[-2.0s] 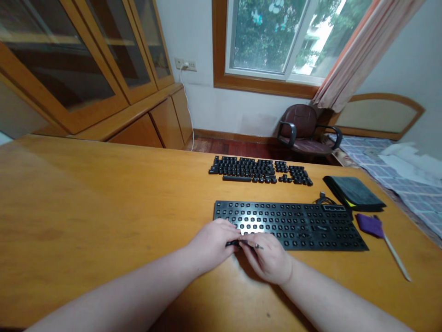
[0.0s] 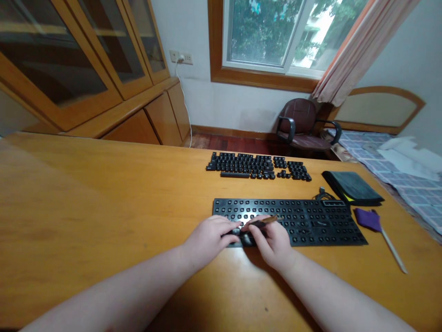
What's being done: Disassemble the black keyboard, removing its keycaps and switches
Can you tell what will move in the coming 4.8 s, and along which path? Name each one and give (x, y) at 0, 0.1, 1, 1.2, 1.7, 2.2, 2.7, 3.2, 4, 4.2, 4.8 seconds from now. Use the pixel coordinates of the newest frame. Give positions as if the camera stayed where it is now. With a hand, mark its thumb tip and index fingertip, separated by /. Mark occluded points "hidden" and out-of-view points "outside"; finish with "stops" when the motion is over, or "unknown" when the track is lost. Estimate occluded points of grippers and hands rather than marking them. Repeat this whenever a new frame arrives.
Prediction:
black-handled keycap puller: (258, 224) (263, 221) (270, 220) (270, 220) (268, 221) (266, 223) (245, 221) (234, 241) (253, 220) (253, 221) (240, 223)
black keycap: (236, 231) (236, 229) (216, 172) stops
left hand: (238, 240)/(242, 226) (237, 236)/(240, 224) (218, 177)/(215, 173) (218, 177)/(216, 172) (219, 177)/(218, 172) (219, 176)/(217, 169) (230, 256)/(235, 234) (229, 246)/(233, 239) (228, 248)/(232, 239) (226, 247)/(232, 231) (226, 247)/(233, 232)
right hand: (254, 228)/(247, 228) (259, 224)/(252, 226) (264, 222)/(260, 222) (264, 222)/(260, 221) (263, 224)/(260, 221) (258, 222)/(255, 219) (244, 222)/(240, 228) (233, 244)/(229, 243) (248, 226)/(242, 229) (248, 226)/(242, 229) (239, 227)/(239, 234)

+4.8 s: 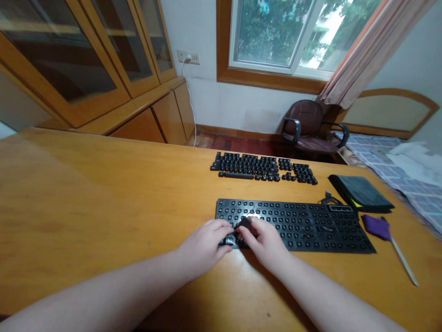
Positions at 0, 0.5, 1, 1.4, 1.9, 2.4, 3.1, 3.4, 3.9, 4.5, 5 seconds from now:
black-handled keycap puller: (244, 224) (246, 221) (240, 235) (241, 238) (250, 230) (264, 223) (262, 224) (262, 225) (252, 226) (237, 222) (223, 247)
black keycap: (230, 240) (230, 240) (230, 240) (230, 242) (230, 239) (217, 197) (213, 173) stops
left hand: (229, 248)/(235, 234) (229, 247)/(235, 233) (231, 248)/(236, 236) (234, 250)/(238, 242) (231, 246)/(237, 237) (216, 202)/(221, 196) (215, 175)/(215, 172) (216, 176)/(215, 172) (225, 214)/(225, 207) (223, 252)/(225, 234) (220, 246)/(225, 244)
right hand: (242, 228)/(242, 235) (241, 226)/(244, 234) (238, 239)/(237, 242) (241, 243)/(235, 241) (248, 233)/(240, 236) (260, 227)/(251, 229) (256, 230)/(249, 232) (256, 230)/(249, 233) (249, 230)/(244, 231) (235, 228)/(233, 234) (227, 254)/(220, 249)

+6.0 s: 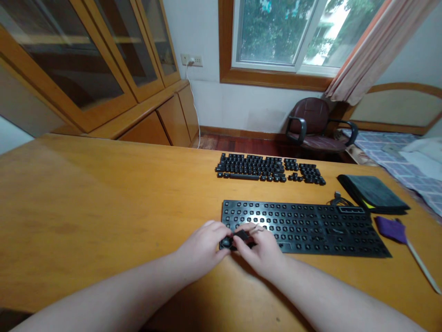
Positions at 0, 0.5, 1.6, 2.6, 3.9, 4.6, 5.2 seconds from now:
black-handled keycap puller: (241, 237) (242, 242) (246, 239) (246, 237) (256, 233) stops
black keycap: (226, 243) (227, 245) (230, 244) (230, 242) (208, 172) (211, 174) (213, 174)
left hand: (229, 249)/(232, 240) (230, 251)/(233, 245) (231, 250)/(234, 244) (229, 248)/(236, 237) (209, 174)/(212, 169) (212, 178)/(213, 172) (212, 176)/(215, 172)
right hand: (238, 237)/(234, 235) (239, 243)/(233, 240) (241, 238)/(236, 237) (241, 236)/(238, 236) (249, 232)/(248, 229) stops

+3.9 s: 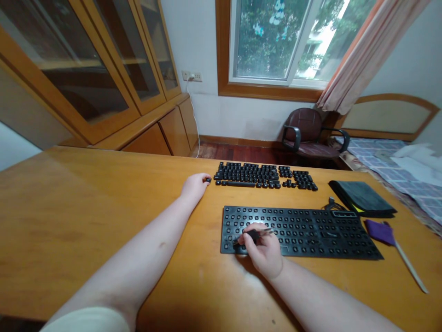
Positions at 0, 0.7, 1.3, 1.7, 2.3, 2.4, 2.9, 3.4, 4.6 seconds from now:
black keyboard: (297, 232) (297, 232) (297, 232) (297, 232) (297, 232) (297, 232) (297, 232) (297, 232) (278, 245)
black-handled keycap puller: (252, 236) (250, 235) (250, 235) (252, 238) (290, 235) (285, 250) (238, 257) (185, 199) (171, 191)
left hand: (209, 182)/(211, 177) (211, 185)/(212, 180) (212, 184)/(214, 180) (204, 175)/(205, 175) (196, 185)/(199, 185) (200, 196)/(203, 197) (237, 263)/(239, 255) (189, 203)/(187, 202) (183, 223)/(172, 207)
right hand: (246, 236)/(245, 233) (244, 237)/(243, 233) (244, 236)/(242, 233) (248, 238)/(242, 239) (292, 239)/(289, 231) (288, 251)/(287, 244) (245, 256)/(246, 254) (291, 246)/(285, 241) (370, 283)/(355, 267)

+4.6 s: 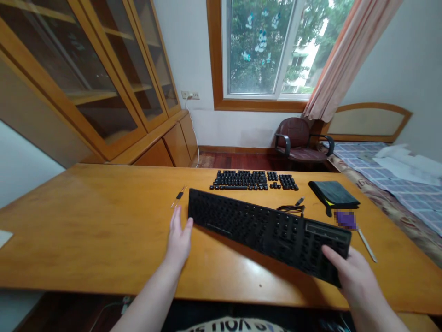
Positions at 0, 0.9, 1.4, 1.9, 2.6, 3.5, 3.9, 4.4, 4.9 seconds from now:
black keyboard: (264, 232) (177, 234) (185, 229) (249, 206) (260, 232) (252, 217) stops
white toothbrush: (365, 243) (365, 243) (365, 243) (365, 243) (365, 243) (365, 243) (362, 236) (321, 231) (294, 238)
right hand: (318, 247)/(314, 241) (225, 295)/(213, 285) (243, 284)/(227, 269) (305, 234)/(294, 223) (310, 235)/(306, 231) (302, 212)/(305, 211) (362, 235)/(366, 239) (322, 239)/(316, 228) (306, 252)/(295, 240)

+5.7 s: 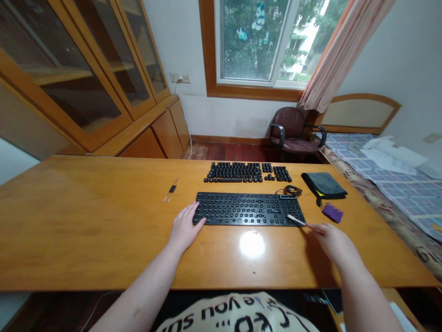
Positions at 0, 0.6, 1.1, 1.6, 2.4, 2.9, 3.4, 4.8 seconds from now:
white toothbrush: (305, 224) (321, 215) (322, 207) (311, 223) (308, 214) (313, 216) (318, 228) (304, 211)
left hand: (204, 217)/(199, 202) (204, 217)/(198, 202) (203, 217)/(198, 202) (204, 217)/(198, 202) (205, 217)/(199, 202) (204, 217)/(199, 202) (209, 223)/(208, 206) (208, 221)/(207, 206)
right hand: (316, 230)/(308, 226) (325, 219)/(318, 215) (329, 213)/(324, 209) (316, 229)/(309, 225) (313, 221)/(307, 216) (317, 222)/(311, 219) (322, 233)/(314, 229) (309, 219)/(302, 214)

